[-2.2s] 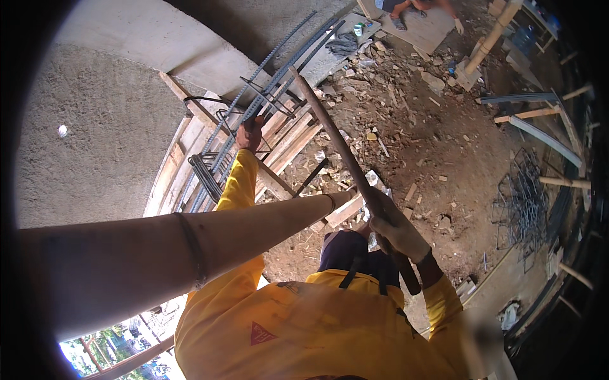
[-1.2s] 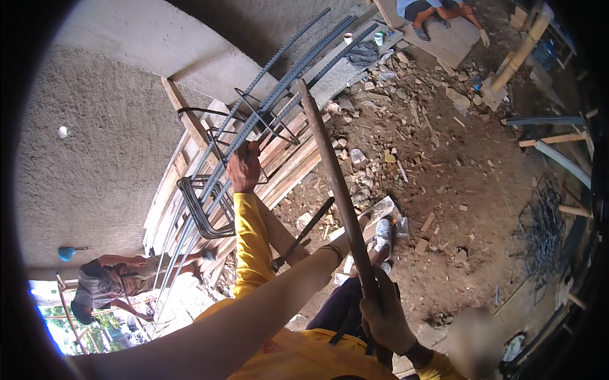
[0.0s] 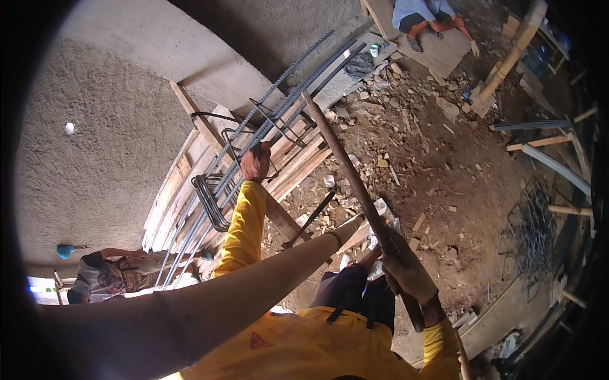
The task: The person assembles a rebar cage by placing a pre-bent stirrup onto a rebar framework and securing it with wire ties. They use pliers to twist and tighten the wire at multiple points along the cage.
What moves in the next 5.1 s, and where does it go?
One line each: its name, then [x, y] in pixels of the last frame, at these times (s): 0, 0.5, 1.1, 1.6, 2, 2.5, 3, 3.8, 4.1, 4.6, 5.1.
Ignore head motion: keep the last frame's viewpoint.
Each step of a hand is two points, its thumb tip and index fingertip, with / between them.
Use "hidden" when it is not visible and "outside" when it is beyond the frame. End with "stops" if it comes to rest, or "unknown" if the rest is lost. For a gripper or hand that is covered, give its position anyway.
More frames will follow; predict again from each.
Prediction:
long wooden stick: [360, 190] [354, 199] [330, 213] [323, 202] [312, 191] [329, 195] [404, 175] [430, 185] [390, 183] [375, 175] [374, 177]
long ribbed steel rebar: [257, 152] [257, 154] [258, 154] [253, 159] [250, 156] [257, 155] [253, 164] [254, 185] stops
left hand: [267, 143]/[264, 149] [267, 143]/[265, 152] [267, 144]/[264, 152] [262, 145]/[260, 153] [260, 144]/[258, 154] [266, 148]/[263, 150] [269, 158]/[261, 151] [198, 375]/[173, 335] outside/[137, 329] [152, 375]/[127, 321] outside/[167, 363]
right hand: [386, 259]/[387, 229] [383, 268]/[384, 235] [340, 282]/[345, 258] [336, 284]/[345, 257] [330, 284]/[342, 256] [348, 279]/[354, 251] [427, 277]/[433, 238] [433, 194]/[426, 183] [412, 182]/[402, 174] [386, 166]/[382, 162] [397, 175]/[390, 172]

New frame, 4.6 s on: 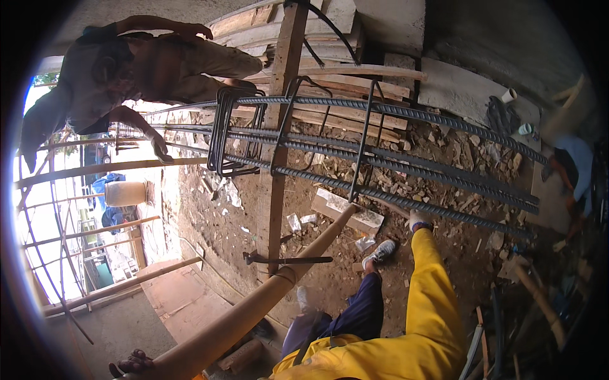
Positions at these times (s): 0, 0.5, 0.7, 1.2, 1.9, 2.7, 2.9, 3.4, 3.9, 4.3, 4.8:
bunch of steel stirrups: [236, 133] [236, 133] [236, 133] [236, 133] [236, 133] [236, 133] [236, 133] [248, 128] [270, 129] [247, 126] [256, 123]
left hand: outside/[100, 336] outside/[119, 342] outside/[116, 328] [191, 366]/[149, 321] [239, 277]/[241, 278] [228, 183]/[238, 180] [238, 179]/[246, 177] [235, 195]/[237, 196] [225, 188]/[232, 188] [227, 148]/[234, 135] [244, 132]/[249, 129]
right hand: [413, 219]/[416, 211] [407, 242]/[407, 231] [382, 242]/[386, 230] [204, 341]/[220, 340] outside [139, 346]/[149, 377] [168, 252]/[171, 253] [255, 134]/[268, 125] [271, 129]/[293, 110] [253, 131]/[275, 110] [257, 134]/[276, 113]

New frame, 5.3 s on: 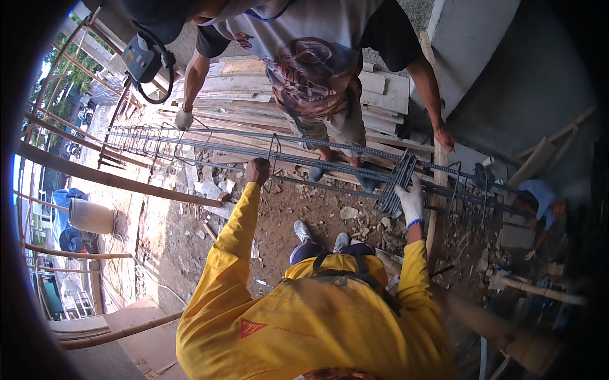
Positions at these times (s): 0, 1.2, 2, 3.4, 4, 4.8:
rectangular steel stirrup: [273, 160] [231, 153] hidden hidden hidden hidden
rectangular steel stirrup: hidden [385, 168] [339, 159] [313, 159] [320, 164] [296, 159]
left hand: [269, 163]/[268, 163] [366, 180]/[368, 177] [329, 168]/[328, 172] [303, 155]/[306, 155] [313, 158]/[312, 154] [291, 150]/[295, 153]
right hand: [397, 187]/[412, 174] [393, 184]/[406, 173] [395, 183]/[412, 172] [394, 185]/[413, 171] [339, 199]/[338, 199] [353, 209]/[354, 207]

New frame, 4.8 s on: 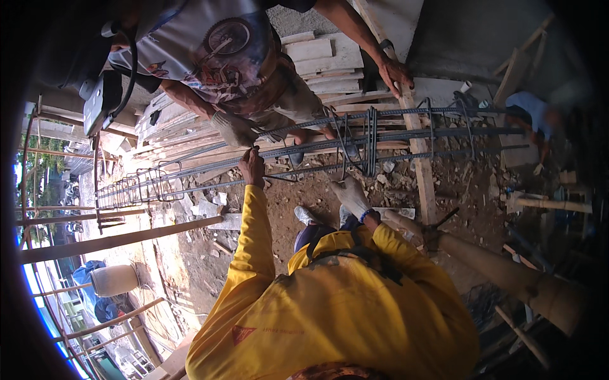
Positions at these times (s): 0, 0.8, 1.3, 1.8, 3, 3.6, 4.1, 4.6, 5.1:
bunch of steel stirrups: [370, 142] [370, 142] [370, 142] [370, 142] [379, 122] [383, 146] hidden hidden hidden
rectangular steel stirrup: [257, 157] [171, 182] hidden hidden hidden hidden hidden hidden hidden
rectangular steel stirrup: [341, 147] [337, 135] [291, 159] [222, 167] [215, 166] hidden hidden hidden hidden
rectangular steel stirrup: hidden hidden [332, 139] [264, 149] [264, 151] [264, 151] hidden hidden hidden
rectangular steel stirrup: hidden hidden hidden hidden [343, 134] [323, 151] [316, 174] stops
left hand: [254, 149]/[259, 149] [343, 149]/[343, 147] [287, 153]/[287, 151] [218, 163]/[220, 165] [338, 139]/[336, 141] [297, 154]/[295, 150] [280, 245]/[280, 244] [304, 293]/[303, 290] [300, 273]/[301, 273]
right hand: [333, 183]/[334, 181] [348, 158]/[350, 153] [336, 164]/[340, 161] [267, 170]/[273, 167] [385, 137]/[390, 127] [361, 212]/[363, 198] [481, 291]/[493, 283] unknown

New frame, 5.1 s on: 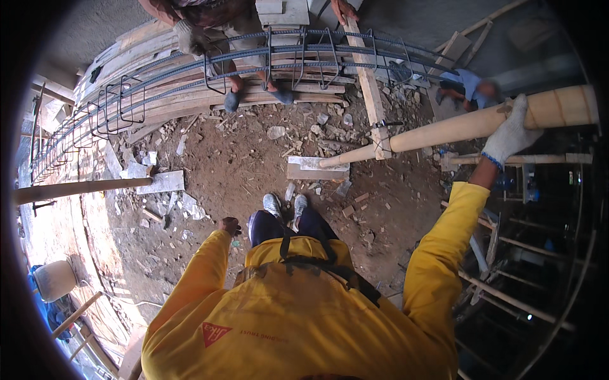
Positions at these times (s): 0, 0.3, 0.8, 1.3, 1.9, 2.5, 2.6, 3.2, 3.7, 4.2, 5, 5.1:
left hand: [237, 220]/[238, 221] [265, 227]/[265, 228] [257, 235]/[259, 235] [249, 220]/[250, 221] [238, 189]/[235, 188] [232, 190]/[231, 185] [232, 191]/[230, 185] [229, 209]/[228, 205] [258, 251]/[261, 246] [220, 234]/[221, 233] [239, 219]/[244, 214] [269, 216]/[274, 211]
right hand: [522, 95]/[532, 107] [518, 94]/[518, 102] [506, 103]/[517, 99] [512, 104]/[510, 97] [528, 108]/[522, 105] [515, 111]/[510, 109] [513, 113]/[508, 112] [455, 127]/[471, 136] [326, 153]/[322, 156] [365, 168]/[359, 166] [402, 210]/[402, 206] [385, 210]/[384, 208]

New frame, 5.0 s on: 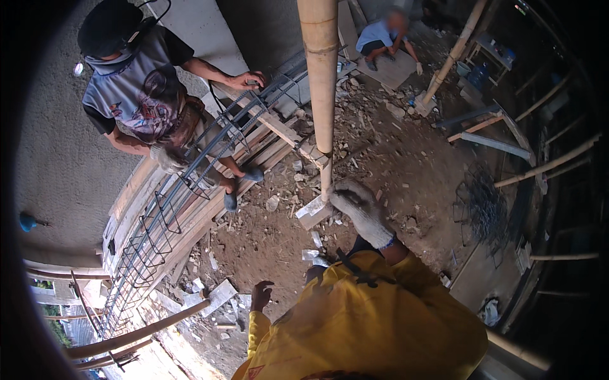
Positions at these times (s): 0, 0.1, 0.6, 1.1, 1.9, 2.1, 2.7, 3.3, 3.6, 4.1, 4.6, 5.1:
long ribbed steel rebar: [252, 122] [252, 122] [252, 122] [252, 122] [252, 122] [252, 122] [265, 145] [272, 149] [274, 146] [279, 157] [294, 150] [294, 157]
left hand: [271, 286]/[273, 281] [285, 270]/[287, 264] [372, 189]/[373, 185] [399, 176]/[398, 168] [349, 109]/[346, 113] [322, 105]/[327, 113] [286, 116]/[279, 122] [291, 110]/[288, 117] [295, 107]/[289, 114] [296, 105]/[294, 109] [310, 101]/[307, 107] [309, 103]/[307, 109]
right hand: [334, 197]/[332, 193] [328, 207]/[328, 206] [392, 164]/[391, 163] [416, 144]/[418, 144] [374, 75]/[370, 79] [361, 64]/[357, 68] [345, 66]/[343, 68] [345, 70]/[344, 73] [352, 63]/[349, 66] [356, 80]/[353, 83] [341, 90]/[332, 86] [332, 84]/[323, 79]

